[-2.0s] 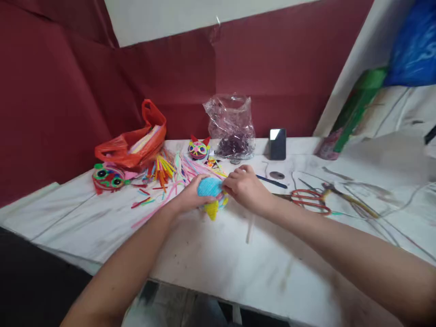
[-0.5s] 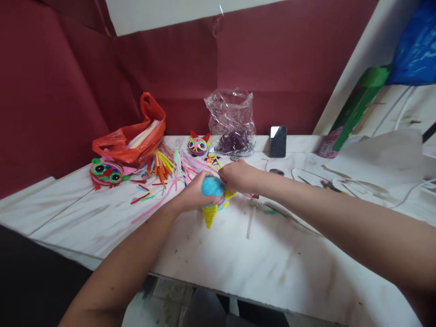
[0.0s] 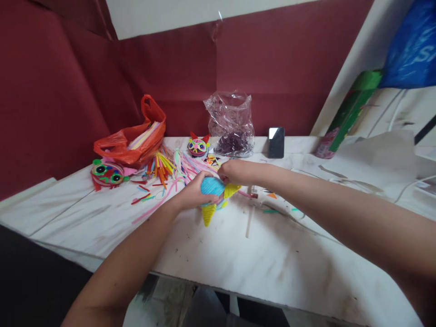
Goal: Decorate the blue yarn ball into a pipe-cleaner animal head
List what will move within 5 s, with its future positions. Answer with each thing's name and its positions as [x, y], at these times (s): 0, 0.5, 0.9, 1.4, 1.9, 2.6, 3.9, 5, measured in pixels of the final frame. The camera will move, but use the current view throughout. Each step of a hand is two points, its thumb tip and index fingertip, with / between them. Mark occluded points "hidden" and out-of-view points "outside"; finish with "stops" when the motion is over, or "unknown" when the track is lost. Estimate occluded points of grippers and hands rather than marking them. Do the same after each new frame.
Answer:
left hand: [218, 199]/[214, 179] [215, 199]/[213, 180] [219, 200]/[217, 185] [210, 198]/[214, 183] [213, 195]/[213, 182] [211, 184]/[212, 182] [213, 200]/[212, 174] [208, 184]/[209, 175]
right hand: [227, 181]/[224, 182] [225, 183]/[225, 185] [225, 195]/[231, 197] [225, 196]/[223, 196] [224, 192]/[221, 195] [223, 191]/[223, 184] [225, 191]/[222, 187] [223, 203]/[219, 176]

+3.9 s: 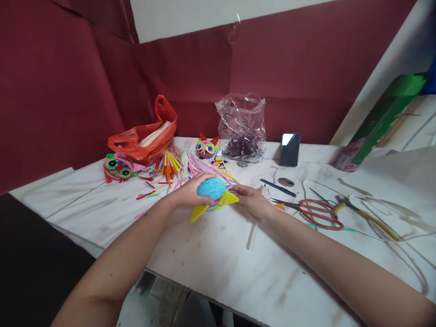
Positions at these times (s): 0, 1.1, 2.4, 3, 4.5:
blue yarn animal head with yellow ears: [214, 193] [214, 195] [236, 175] [232, 178] [219, 192]
left hand: [215, 204]/[216, 177] [211, 187]/[213, 177] [193, 170]/[191, 177] [203, 180]/[204, 176] [207, 180]/[206, 181]
right hand: [228, 196]/[226, 191] [225, 208]/[224, 179] [245, 175]/[244, 171] [240, 178]/[240, 171] [228, 191]/[227, 185]

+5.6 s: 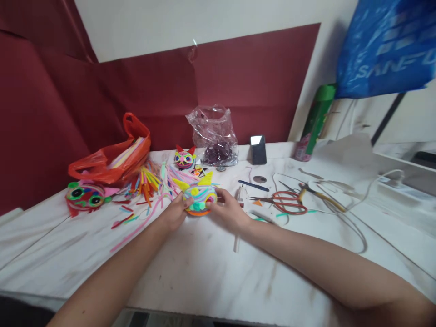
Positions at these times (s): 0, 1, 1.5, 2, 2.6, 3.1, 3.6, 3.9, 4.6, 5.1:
blue yarn animal head with yellow ears: [200, 200] [199, 202] [200, 202] [201, 202] [209, 207] [215, 207] [220, 207] [219, 208] [212, 210] [216, 214]
red-handled scissors: [283, 202] [288, 193] [290, 189] [264, 226] [257, 227] [265, 225] [256, 212] [254, 206] [255, 216] [253, 217]
left hand: [196, 198]/[194, 188] [183, 205]/[199, 195] unknown

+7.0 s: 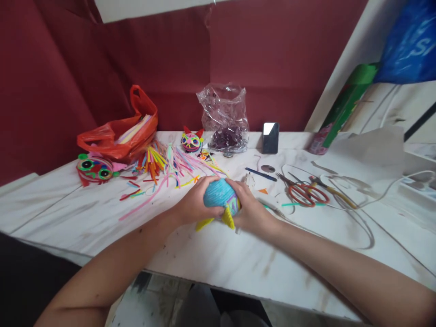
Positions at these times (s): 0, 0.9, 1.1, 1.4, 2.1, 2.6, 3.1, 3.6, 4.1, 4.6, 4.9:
blue yarn animal head with yellow ears: [221, 199] [223, 200] [221, 200] [223, 200] [222, 200] [222, 196] [221, 188] [215, 185] [218, 188] stops
left hand: [224, 211]/[222, 179] [222, 209]/[221, 182] [223, 209]/[221, 183] [223, 209]/[222, 183] [222, 206]/[221, 181] [211, 186]/[216, 179] [219, 205]/[222, 179] [209, 188]/[214, 174] [214, 188]/[216, 176] [219, 201]/[212, 176] [219, 204]/[212, 178]
right hand: [222, 219]/[225, 179] [220, 220]/[223, 181] [220, 221]/[223, 182] [219, 221]/[223, 181] [218, 221]/[223, 181] [223, 210]/[229, 181] [228, 195]/[226, 185] [243, 179]/[243, 191] [231, 193]/[232, 182] [225, 200]/[229, 180] [225, 203]/[231, 182]

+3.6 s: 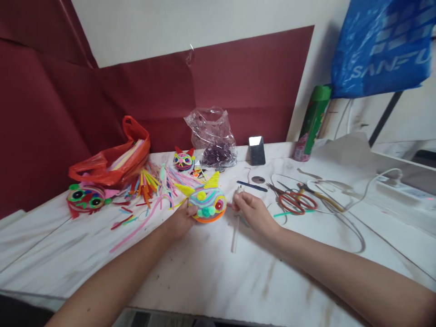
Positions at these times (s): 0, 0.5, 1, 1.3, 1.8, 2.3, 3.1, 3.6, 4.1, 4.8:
blue yarn animal head with yellow ears: [207, 203] [210, 206] [211, 205] [211, 206] [210, 207] [202, 200] [209, 205] [210, 206] [213, 209] [219, 213]
white hot glue gun: [251, 216] [251, 216] [251, 216] [251, 216] [251, 216] [251, 216] [258, 202] [253, 201] [246, 203] [246, 203]
left hand: [201, 208]/[206, 193] [206, 207]/[207, 194] [211, 220]/[204, 194] [212, 223]/[204, 196] [214, 226]/[205, 195] [208, 209]/[194, 192] [212, 221]/[200, 189] [214, 226]/[200, 191] [218, 232]/[204, 194] [222, 239]/[205, 194]
right hand: [232, 195]/[234, 207] [222, 211]/[223, 199] [218, 218]/[221, 197] [218, 221]/[222, 198] [219, 224]/[219, 203] [256, 185]/[260, 194] [266, 204]/[262, 201] [263, 203]/[258, 198] [226, 220]/[223, 207] [227, 228]/[225, 199]

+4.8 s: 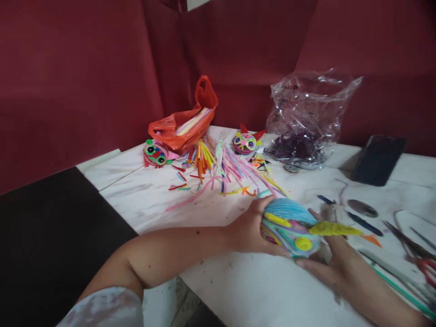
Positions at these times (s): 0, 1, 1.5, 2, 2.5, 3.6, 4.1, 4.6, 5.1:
blue yarn animal head with yellow ears: [290, 228] [293, 228] [294, 230] [294, 230] hidden [277, 231] [277, 231] [277, 231] [278, 234]
short orange pipe cleaner: [247, 191] [247, 191] [247, 191] [247, 191] [251, 192] [300, 189] [280, 182] [288, 178] [300, 206]
left hand: [288, 264]/[276, 196] [290, 264]/[278, 198] [293, 267]/[283, 201] [295, 267]/[288, 208] [243, 188]/[250, 186] [281, 188]/[276, 192] [269, 176]/[264, 182] [268, 180]/[257, 191] [258, 250]/[270, 236]

